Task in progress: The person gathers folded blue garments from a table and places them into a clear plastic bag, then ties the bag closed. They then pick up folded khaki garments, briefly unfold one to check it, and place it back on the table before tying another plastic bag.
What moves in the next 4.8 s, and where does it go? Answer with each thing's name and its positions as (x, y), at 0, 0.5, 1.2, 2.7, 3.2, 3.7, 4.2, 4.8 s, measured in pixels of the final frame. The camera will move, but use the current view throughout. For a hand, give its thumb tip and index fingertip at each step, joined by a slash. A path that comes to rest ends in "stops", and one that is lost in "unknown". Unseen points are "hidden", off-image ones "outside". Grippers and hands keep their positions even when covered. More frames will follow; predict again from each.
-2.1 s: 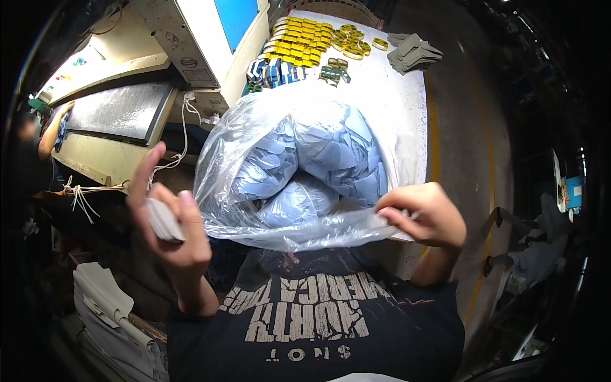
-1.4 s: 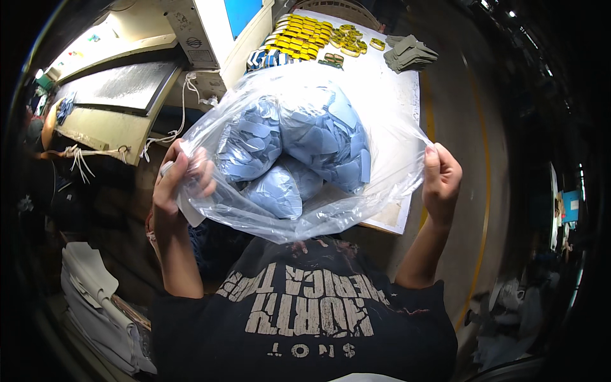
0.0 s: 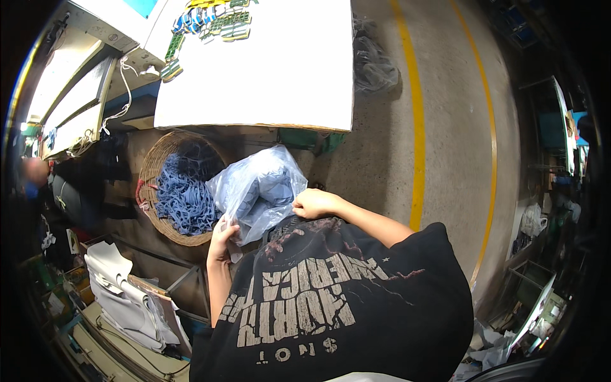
clear plastic bag of blue fabric pieces: (260, 191) (262, 189) (198, 168) (211, 79) (214, 91) (263, 46) stops
knotted plastic bag of khaki fabric: (366, 33) (366, 33) (366, 33) (366, 33) (366, 33) (366, 33) (366, 33) (352, 26)
small stack of white labels: (234, 251) (188, 247) (111, 232) hidden hidden hidden hidden hidden
left hand: (236, 227)/(234, 217) (238, 224)/(238, 209) (91, 217)/(86, 203) (214, 96)/(201, 98) (169, 87)/(161, 90) (323, 3)/(322, 0) (317, 27)/(313, 29) (330, 39)/(316, 37)
right hand: (294, 211)/(300, 211) (305, 207)/(312, 206) (301, 128)/(310, 148) (396, 116)/(396, 124) (406, 104)/(406, 109) (395, 57)/(393, 64) (379, 33)/(380, 34) (366, 35)/(368, 36)

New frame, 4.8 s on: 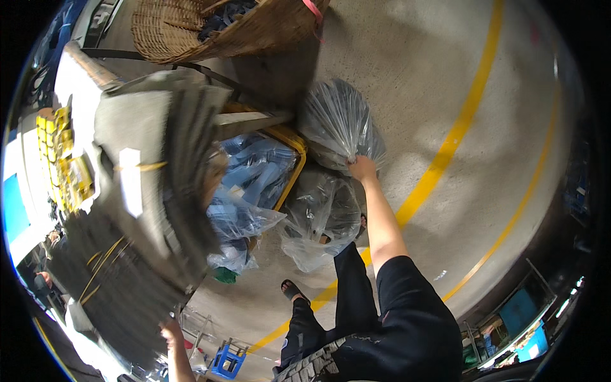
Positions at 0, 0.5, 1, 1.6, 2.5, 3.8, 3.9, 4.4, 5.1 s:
knotted plastic bag of khaki fabric: (342, 126) (369, 170) (344, 296) outside (128, 346) (123, 330) stops
small stack of white labels: hidden hidden hidden hidden outside outside outside outside (156, 346)
left hand: (164, 302)/(147, 299) (180, 274)/(163, 264) (161, 275)/(154, 272) (234, 342)/(236, 324) (141, 367)/(135, 365) (152, 356)/(145, 357) (152, 356)/(144, 357) (152, 356)/(146, 352) (171, 303)/(171, 302)
right hand: (346, 164)/(353, 162) (382, 192)/(385, 193) (382, 305)/(387, 313) unknown

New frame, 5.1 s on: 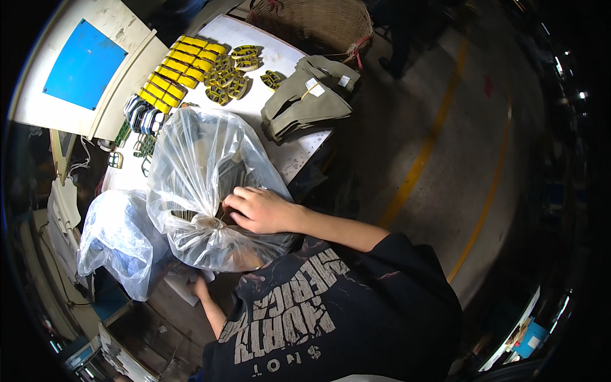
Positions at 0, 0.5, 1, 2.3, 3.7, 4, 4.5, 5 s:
thick banded stack of khaki fabric: (302, 106) (302, 106) (302, 106) (300, 117) (295, 121) (297, 122) (296, 126) (294, 129)
left hand: (194, 268)/(189, 272) (172, 288)/(164, 292) (203, 221)/(193, 203) (208, 224)/(203, 206) stops
right hand: (234, 216)/(228, 206) (243, 197)/(231, 191) (219, 209)/(209, 200) (283, 150)/(291, 134) (284, 136)/(321, 102) (272, 158)/(296, 131) (274, 165)/(295, 139) (294, 167)/(298, 133)

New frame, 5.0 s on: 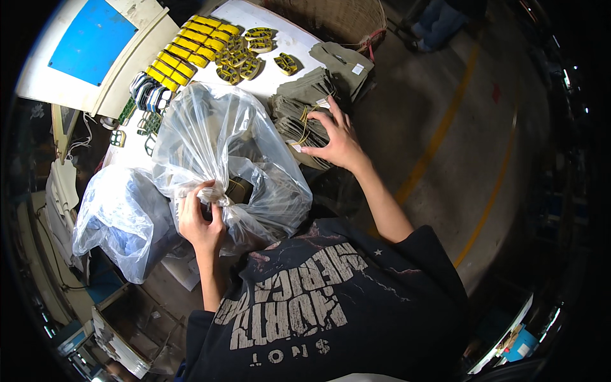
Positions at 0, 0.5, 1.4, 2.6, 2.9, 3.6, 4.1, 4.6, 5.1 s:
thick banded stack of khaki fabric: (305, 113) (304, 114) (305, 113) (293, 93) stops
small bundle of khaki fabric: (344, 65) (344, 65) (344, 65) (344, 65) (340, 56) (341, 62) (352, 72) (354, 30) (367, 47)
right hand: (304, 150)/(311, 116) (307, 155)/(309, 116) (305, 148)/(310, 112) (335, 73)/(347, 75) (339, 69)/(353, 70) (347, 76)/(355, 69) (369, 74)/(368, 72) (372, 20)/(366, 17) (384, 29)/(376, 26)

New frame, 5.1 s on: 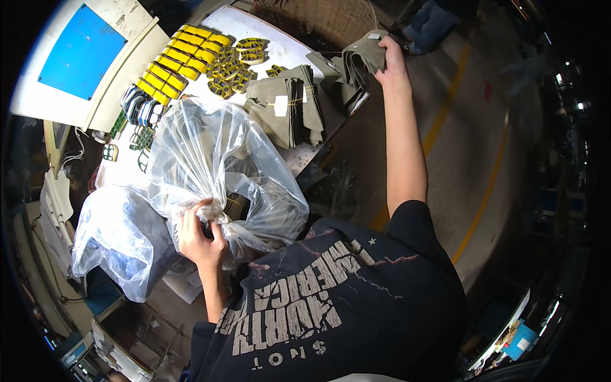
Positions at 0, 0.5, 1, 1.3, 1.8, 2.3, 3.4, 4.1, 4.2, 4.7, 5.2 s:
small bundle of khaki fabric: (361, 59) (345, 80) (341, 74) (338, 73) (336, 68) (329, 56) (334, 40) (332, 62) (334, 58) (349, 82) (340, 75)
right hand: (378, 39)/(369, 36) (354, 88)/(356, 81) (351, 70)/(351, 71) (350, 68)/(349, 72) (346, 61)/(339, 56) (338, 41)/(321, 41) (348, 39)/(341, 33) (335, 60)/(346, 56) (339, 48)/(350, 43) (357, 86)/(366, 86) (338, 84)/(347, 83)

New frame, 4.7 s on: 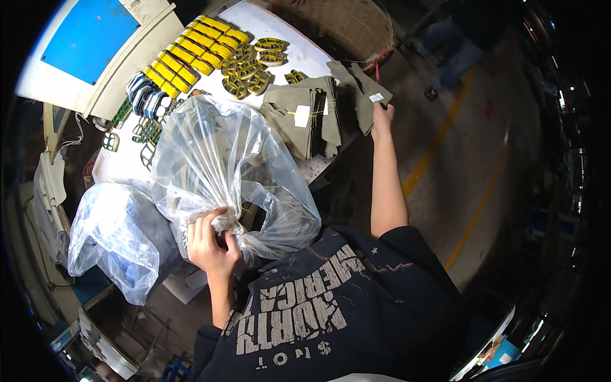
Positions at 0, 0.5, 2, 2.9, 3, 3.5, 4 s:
small bundle of khaki fabric: (363, 94) (356, 86) (170, 275) (168, 287) (167, 288) (189, 319) (176, 324)
yellow rubber band: hidden hidden (164, 259) (165, 301) (164, 295) hidden hidden
left hand: (225, 232)/(223, 210) (224, 231)/(222, 210) (164, 282)/(167, 260) (169, 296)/(172, 276) (170, 301)/(173, 278) (210, 343)/(185, 316) (202, 357)/(173, 334)
right hand: (371, 99)/(379, 100) (353, 95)/(361, 95) (185, 273)/(172, 259) (181, 299)/(172, 300) (176, 298)/(174, 289) (106, 223)/(110, 222) (193, 319)/(185, 311)

